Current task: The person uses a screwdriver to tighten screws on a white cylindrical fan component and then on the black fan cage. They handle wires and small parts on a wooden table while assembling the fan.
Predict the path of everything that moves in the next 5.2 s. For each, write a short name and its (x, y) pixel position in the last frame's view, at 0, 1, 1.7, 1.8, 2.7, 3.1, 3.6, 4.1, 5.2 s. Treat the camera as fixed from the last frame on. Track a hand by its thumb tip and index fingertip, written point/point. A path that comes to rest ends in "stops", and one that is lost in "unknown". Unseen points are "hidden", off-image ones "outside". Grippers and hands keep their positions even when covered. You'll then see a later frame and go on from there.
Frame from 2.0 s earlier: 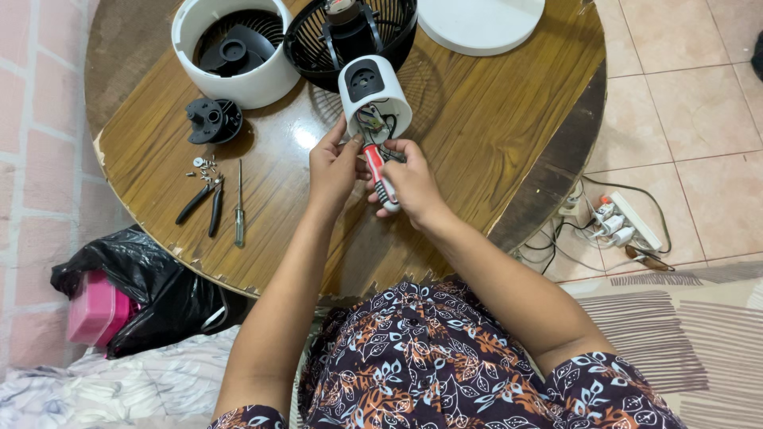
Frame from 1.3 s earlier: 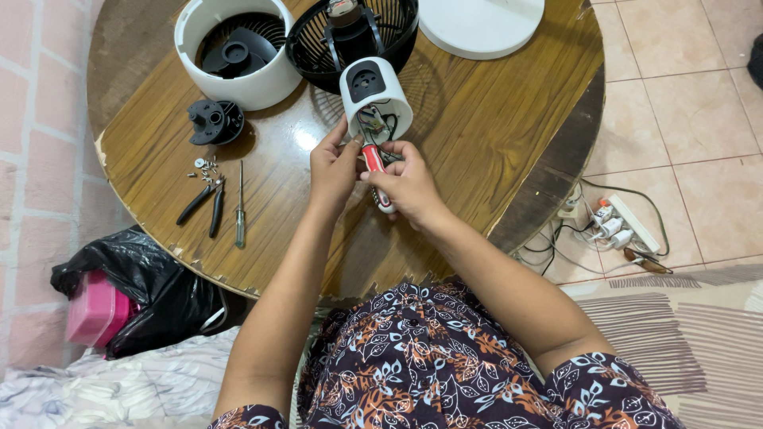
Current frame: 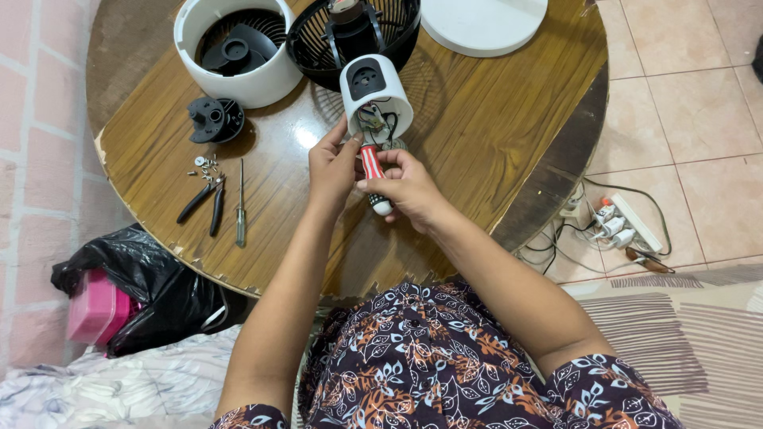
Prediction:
red and white handled screwdriver: (372, 169) (370, 172) (370, 177) (370, 181) (381, 198) (371, 203) (377, 198) (386, 191) (493, 115)
white cylindrical fan housing with black cage: (372, 87) (372, 90) (372, 89) (371, 89) (362, 100) (352, 127) (352, 150) (347, 129) (347, 129)
left hand: (359, 134)/(352, 106) (358, 138)/(350, 112) (357, 137)/(353, 112) (356, 135)/(352, 111) (338, 140)/(343, 126) (328, 164)/(338, 166) (326, 182)/(335, 178) (334, 136)/(342, 133) (431, 127)/(429, 134)
right hand: (363, 182)/(374, 160) (373, 176)/(369, 163) (371, 187)/(365, 166) (372, 192)/(364, 168) (387, 215)/(374, 205) (379, 220)/(370, 212) (385, 212)/(376, 205) (397, 209)/(384, 200) (485, 136)/(495, 119)

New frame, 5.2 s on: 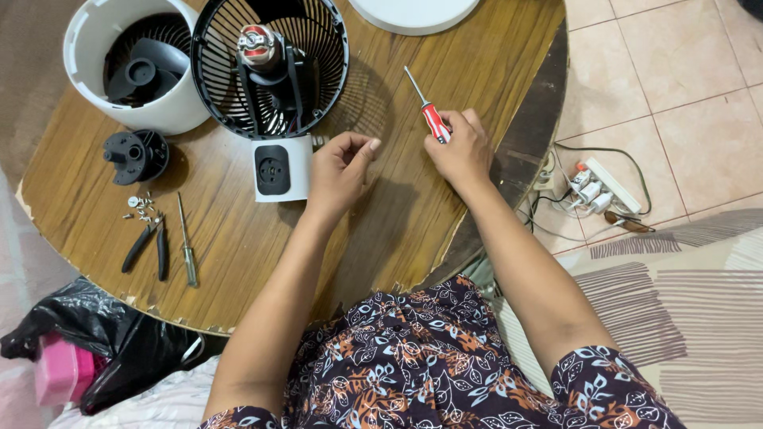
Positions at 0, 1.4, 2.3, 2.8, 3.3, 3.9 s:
red and white handled screwdriver: (433, 118) (379, 157) (379, 157) (379, 157) (400, 144) (369, 199)
white cylindrical fan housing with black cage: (281, 162) (271, 191) (270, 185) (289, 178) (297, 172) (306, 133)
left hand: (375, 142)/(376, 148) (183, 236)/(181, 232) (217, 241)/(211, 230) (279, 228)/(252, 188) (293, 206)/(292, 202) (311, 173)/(309, 180)
right hand: (432, 137)/(438, 118) (291, 188)/(287, 170) (271, 209)/(263, 195) (386, 154)/(391, 133) (411, 152)/(425, 141) (386, 200)/(392, 181)

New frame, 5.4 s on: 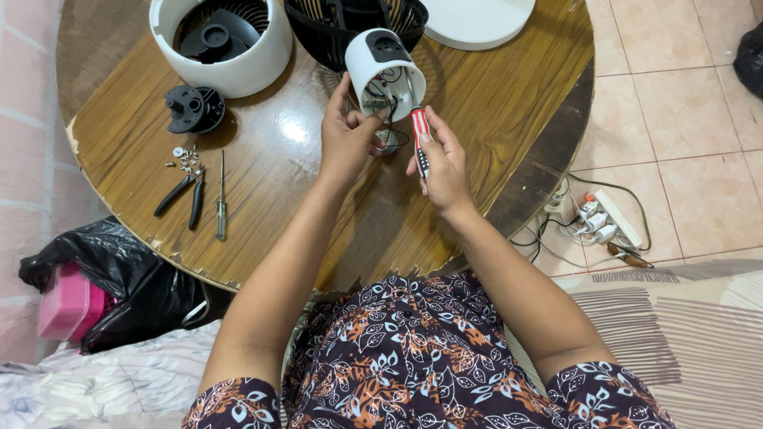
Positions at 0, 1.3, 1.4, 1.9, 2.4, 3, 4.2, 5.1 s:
red and white handled screwdriver: (421, 131) (424, 131) (425, 130) (429, 134) (430, 132) (425, 136) stops
white cylindrical fan housing with black cage: (381, 64) (380, 68) (380, 70) (391, 75) stops
left hand: (383, 116)/(345, 77) (378, 112)/(347, 73) (376, 120)/(341, 74) (378, 127)/(355, 70) (375, 130)/(352, 74) (374, 129)/(349, 70) (378, 138)/(352, 82) (379, 134)/(349, 83)
right hand: (426, 132)/(425, 107) (439, 132)/(422, 112) (441, 133)/(424, 114) (422, 140)/(418, 126) (422, 139)/(432, 114) (425, 163)/(439, 130) (443, 149)/(427, 138) (442, 144)/(426, 134)

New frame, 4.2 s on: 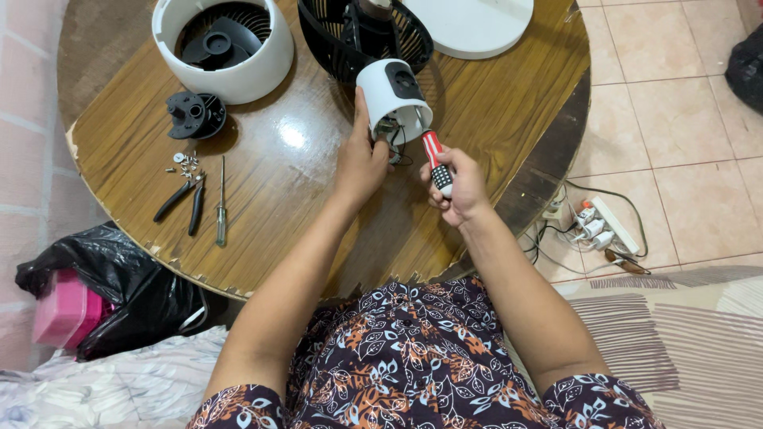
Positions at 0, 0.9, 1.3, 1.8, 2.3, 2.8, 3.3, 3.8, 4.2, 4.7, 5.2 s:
red and white handled screwdriver: (433, 150) (431, 146) (427, 140) (417, 153) stops
white cylindrical fan housing with black cage: (391, 91) (390, 86) (381, 87) (373, 105) (376, 108) stops
left hand: (379, 143)/(353, 88) (380, 138)/(350, 88) (381, 134)/(379, 122) (382, 147)/(387, 144) (377, 152)/(382, 142) (373, 153)/(379, 148) (371, 153)/(378, 148) (371, 154)/(378, 147) (371, 155)/(377, 146) (372, 154)/(379, 148) (371, 155)/(375, 142)
right hand: (444, 154)/(427, 143) (443, 148)/(426, 139) (425, 150)/(431, 133) (421, 160)/(418, 143) (433, 160)/(414, 156) (407, 168)/(416, 148) (412, 174)/(423, 144) (424, 167)/(410, 156) (414, 167)/(418, 149) (414, 177)/(425, 143) (416, 170)/(421, 144)

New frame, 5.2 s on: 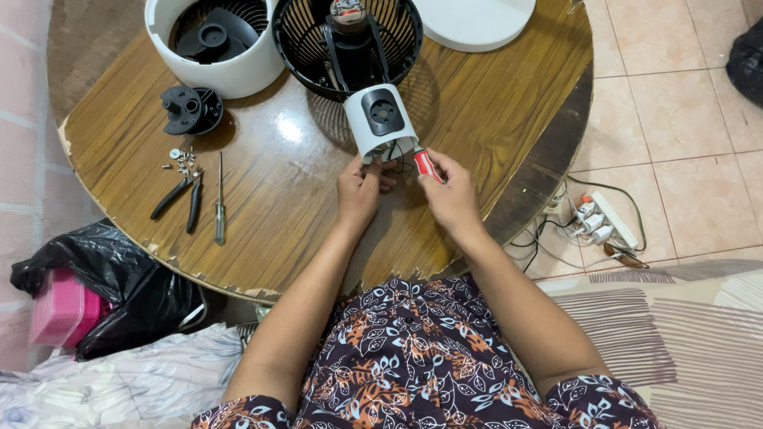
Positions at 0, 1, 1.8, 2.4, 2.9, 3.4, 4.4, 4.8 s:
right hand: (423, 174)/(428, 148) (427, 167)/(421, 157) (431, 171)/(414, 163) (418, 174)/(426, 158) (418, 186)/(433, 155) (423, 179)/(424, 158) stops

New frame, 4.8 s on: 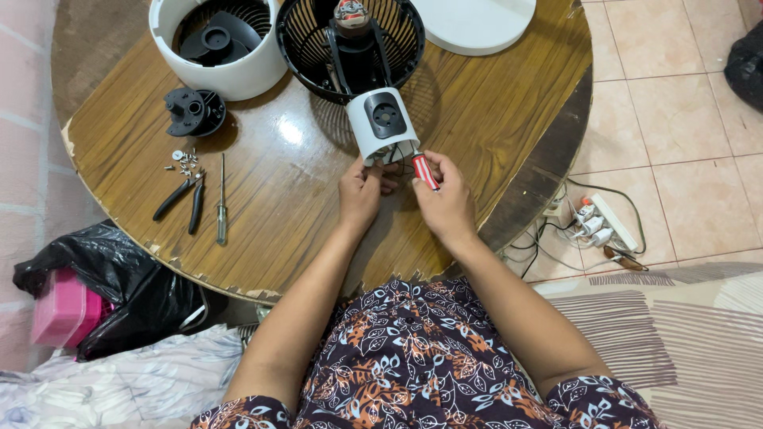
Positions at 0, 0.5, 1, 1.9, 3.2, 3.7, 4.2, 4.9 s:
red and white handled screwdriver: (423, 168) (424, 168) (424, 170) (424, 180) (398, 179) (402, 181) (451, 168) (476, 146)
white cylindrical fan housing with black cage: (381, 118) (383, 119) (384, 119) (378, 111) (358, 135) stops
left hand: (379, 159)/(385, 150) (380, 160)/(387, 151) (380, 160)/(385, 146) (372, 151)/(382, 146) (340, 160)/(351, 153) (331, 144)/(339, 132) (379, 131)/(389, 131) (409, 146)/(415, 146)
right hand: (420, 181)/(429, 160) (422, 174)/(422, 155) (430, 173)/(422, 162) (420, 197)/(430, 170) (403, 194)/(402, 170) (412, 195)/(406, 171) (454, 184)/(459, 165) (474, 160)/(482, 146)

